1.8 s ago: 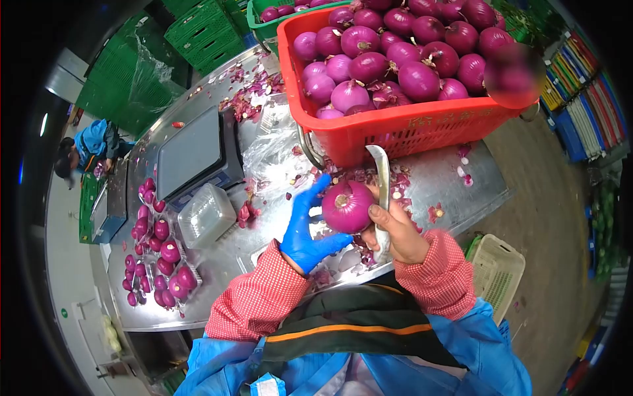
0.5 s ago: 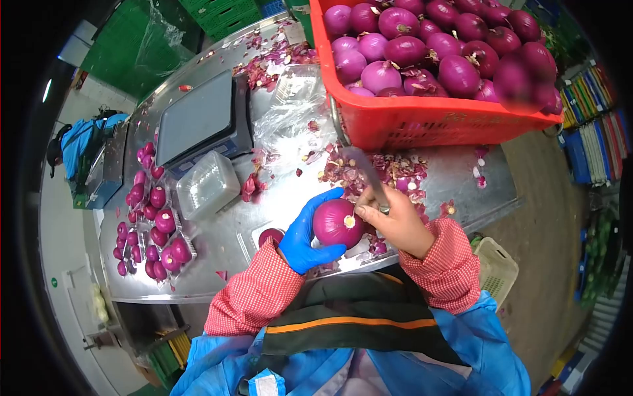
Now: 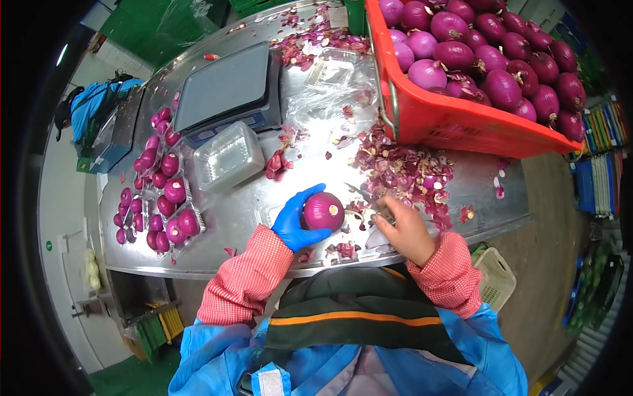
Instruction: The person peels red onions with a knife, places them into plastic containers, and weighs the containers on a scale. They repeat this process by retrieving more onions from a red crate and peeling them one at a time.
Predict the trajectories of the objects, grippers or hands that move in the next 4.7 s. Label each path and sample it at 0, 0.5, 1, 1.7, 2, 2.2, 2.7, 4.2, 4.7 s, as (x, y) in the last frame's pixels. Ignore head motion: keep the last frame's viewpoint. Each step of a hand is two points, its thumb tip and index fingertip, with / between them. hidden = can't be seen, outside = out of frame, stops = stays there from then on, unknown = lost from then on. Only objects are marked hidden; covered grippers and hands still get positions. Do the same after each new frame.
curved knife: (374, 205) (341, 215) (341, 177) (309, 217) (257, 203) (229, 182) (224, 173) (212, 187) (216, 193)
red onion: (323, 213) (303, 220) (301, 183) (221, 74) (221, 74) (221, 74) (221, 74) (156, 118) (160, 115)
red onion: (286, 225) (286, 225) (278, 205) (208, 96) (208, 96) (208, 96) (208, 96) (159, 122) (162, 122)
clear plastic tray: (287, 220) (287, 220) (286, 196) (215, 87) (215, 87) (215, 87) (215, 87) (158, 123) (161, 120)
clear plastic tray: hidden hidden hidden hidden hidden hidden (212, 156) (201, 151) (208, 135)
left hand: (331, 234)/(323, 188) (269, 217)/(267, 196) (250, 186)/(258, 183) (189, 106)/(191, 108) (168, 122)/(173, 123) (179, 111)/(185, 111) (206, 100)/(209, 99) (156, 130)/(152, 128) (139, 129)/(132, 127)
right hand: (375, 219)/(380, 207) (339, 231)/(344, 221) (327, 192)/(324, 189) (302, 233)/(306, 238) (267, 212)/(262, 196) (243, 181)/(231, 165) (235, 170)/(231, 164) (224, 180)/(218, 167) (226, 176)/(227, 170)

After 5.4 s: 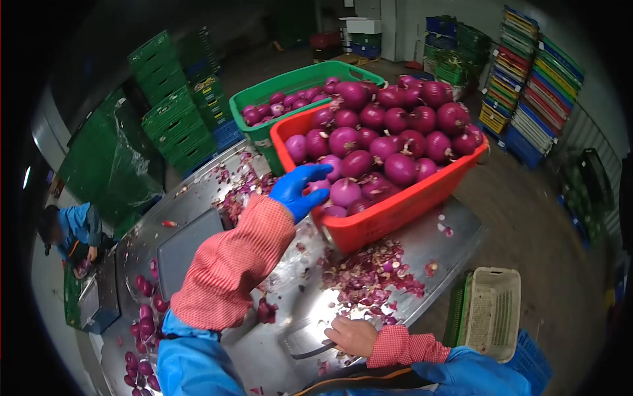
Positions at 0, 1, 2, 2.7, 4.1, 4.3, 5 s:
curved knife: (318, 349) (406, 265) (388, 284) (367, 293) (361, 277) (357, 296) (385, 286)
red onion: (343, 142) (390, 250) (376, 289) (363, 294) (330, 317) (313, 333) (295, 338)
left hand: (326, 196)/(328, 166) (390, 282)/(377, 223) (364, 297)/(361, 277) (378, 309)/(347, 273) (331, 328)/(322, 295) (323, 347)/(304, 313) (386, 167)/(377, 130)
right hand: (332, 344)/(334, 335) (416, 263)/(413, 248) (387, 294)/(381, 267) (388, 287)/(381, 275) (359, 281)/(370, 277) (357, 304)/(361, 298) (387, 294)/(390, 290)

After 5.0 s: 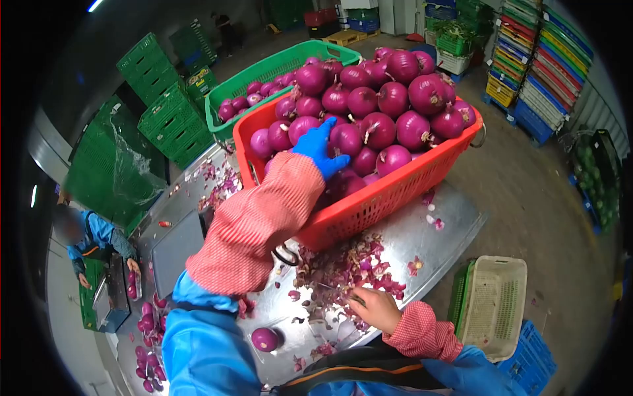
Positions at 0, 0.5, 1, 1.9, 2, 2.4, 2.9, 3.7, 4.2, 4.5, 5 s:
curved knife: (348, 293) (385, 278) (312, 291) (322, 309) (317, 308) (346, 285) (312, 306) (296, 307) (310, 311) (304, 313) (309, 330)
clear plastic tray: (277, 340) (277, 340) (277, 340) (277, 340) (277, 340) (277, 340) (277, 340) (277, 340) (277, 340) (291, 339) (287, 340)
red onion: (345, 140) (326, 144) (299, 300) (303, 304) (306, 306) (302, 310) (294, 320) (282, 322) (267, 336) (299, 336) (299, 336)
left hand: (343, 161)/(332, 118) (336, 154)/(326, 122) (316, 321)/(297, 269) (318, 317)/(302, 283) (321, 317)/(304, 286) (313, 323)/(301, 290) (288, 324)/(296, 300) (296, 336)/(272, 302) (259, 351)/(246, 329) (284, 342)/(284, 330) (256, 336)/(254, 326)
right hand: (349, 302)/(354, 297) (380, 283)/(383, 280) (336, 284)/(325, 271) (340, 305)/(333, 294) (343, 303)/(330, 291) (349, 291)/(346, 277) (311, 310)/(311, 302) (295, 329)/(297, 326) (311, 330)/(311, 322) (305, 331)/(306, 324) (315, 341)/(319, 330)

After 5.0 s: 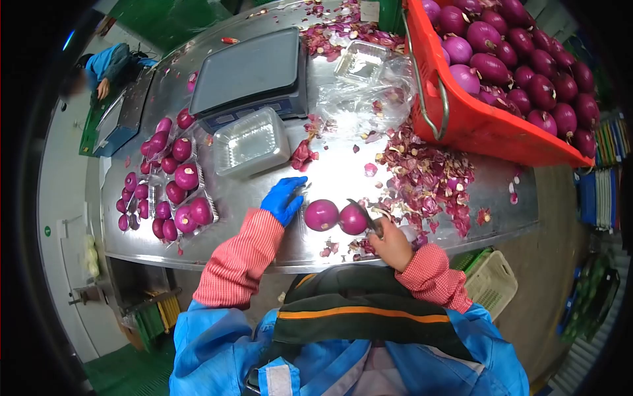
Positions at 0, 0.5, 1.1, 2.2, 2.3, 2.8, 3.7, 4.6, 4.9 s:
curved knife: (368, 218) (382, 170) (248, 170) (216, 175) (196, 189) (164, 153) (163, 124) (185, 93) (248, 168)
clear plastic tray: (336, 218) (321, 202) (152, 123) (142, 149) (142, 149) (142, 149) (142, 149) hidden hidden
red onion: (321, 215) (299, 202) (144, 131) (135, 155) (135, 155) (135, 155) (135, 155) hidden hidden
red onion: (353, 219) (338, 187) (151, 106) (144, 140) (144, 140) (144, 140) (144, 140) hidden hidden
clear plastic tray: hidden hidden hidden hidden hidden hidden hidden (202, 140) (236, 143)
clear tray of two onions: (193, 215) (193, 215) (193, 215) (193, 215) (193, 215) (195, 213) (172, 166) (158, 150) (160, 150)
clear tray of two onions: (182, 183) (182, 183) (182, 183) (182, 183) (182, 183) (182, 183) (167, 143) (159, 125) (163, 123)
clear tray of three onions: (164, 223) (164, 223) (164, 223) (164, 223) (164, 223) (160, 222) (137, 179) (126, 163) (133, 162)
clear tray of two onions: (177, 155) (177, 155) (177, 155) (177, 155) (177, 155) (173, 158) (168, 118) (168, 101) (168, 101)
clear tray of two onions: hidden (191, 114) (191, 114) (191, 114) (191, 114) (191, 114) (186, 91) (196, 76) (196, 76)
left hand: (302, 197)/(306, 183) (285, 184)/(295, 181) (133, 139)/(136, 135) (143, 192)/(130, 191) (171, 224)/(144, 210) (200, 230)/(183, 213) (173, 181)/(155, 162) (166, 169)/(145, 153) (182, 181)/(166, 162)
right hand: (370, 233)/(377, 223) (366, 193)/(360, 186) (262, 169)/(255, 157) (224, 178)/(215, 152) (206, 187)/(193, 163) (171, 174)/(167, 153) (166, 125)/(165, 113) (187, 109)/(197, 102) (270, 164)/(266, 158)

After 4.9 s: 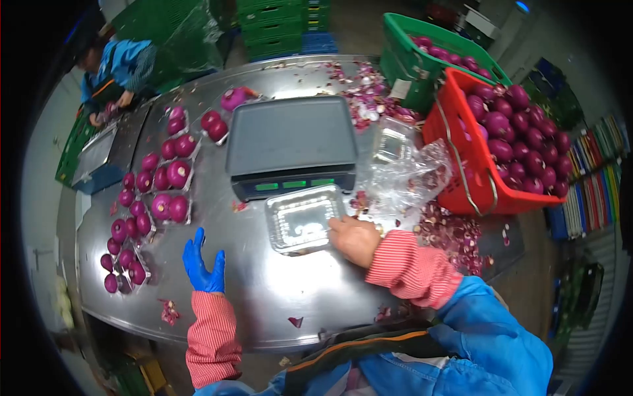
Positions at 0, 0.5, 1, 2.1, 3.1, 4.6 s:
curved knife: (316, 247) (364, 279) (435, 285) (465, 280) (503, 250) (498, 277)
clear plastic tray: (305, 220) (343, 230) (411, 285) stops
red onion: hidden hidden hidden (510, 113) (489, 254) (480, 261)
left hand: (220, 256)/(200, 231) (285, 242)/(275, 210) (515, 164)/(528, 145) (506, 127)/(504, 124) (500, 270)/(479, 222) (486, 276)/(480, 234)
right hand: (343, 243)/(338, 237) (390, 260)/(390, 257) (441, 286)/(447, 274) (474, 284)/(476, 277) (501, 263)/(500, 248) (493, 288)/(496, 281)

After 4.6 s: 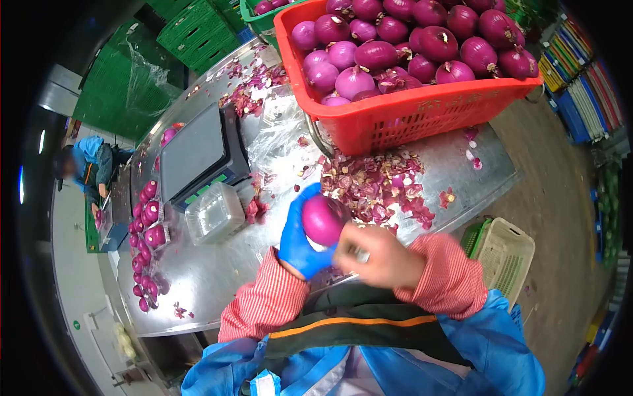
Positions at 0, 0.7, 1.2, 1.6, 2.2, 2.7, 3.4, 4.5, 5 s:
curved knife: (351, 243) (349, 197) (358, 200) (352, 212) (353, 213) (393, 203) (325, 223) (336, 228) (363, 200)
red onion: (326, 221) (325, 220) (328, 230) (300, 241) (283, 248) stops
red onion: (376, 55) (376, 55) (376, 55) (376, 55) (376, 55) (378, 41) (307, 220) (327, 231) (320, 231)
left hand: (347, 239)/(314, 185) (335, 246)/(312, 186) (337, 258)/(318, 195) (308, 262)/(296, 215) (345, 84)/(362, 34) (383, 52)/(381, 30) (306, 244)/(292, 185) (320, 245)/(319, 198) (312, 247)/(315, 197)
right hand: (336, 261)/(344, 249) (352, 218)/(353, 204) (386, 206)/(378, 189) (365, 220)/(362, 209) (366, 219)/(366, 212) (406, 210)/(403, 205) (362, 222)/(356, 210) (365, 219)/(364, 213) (374, 207)/(369, 186)

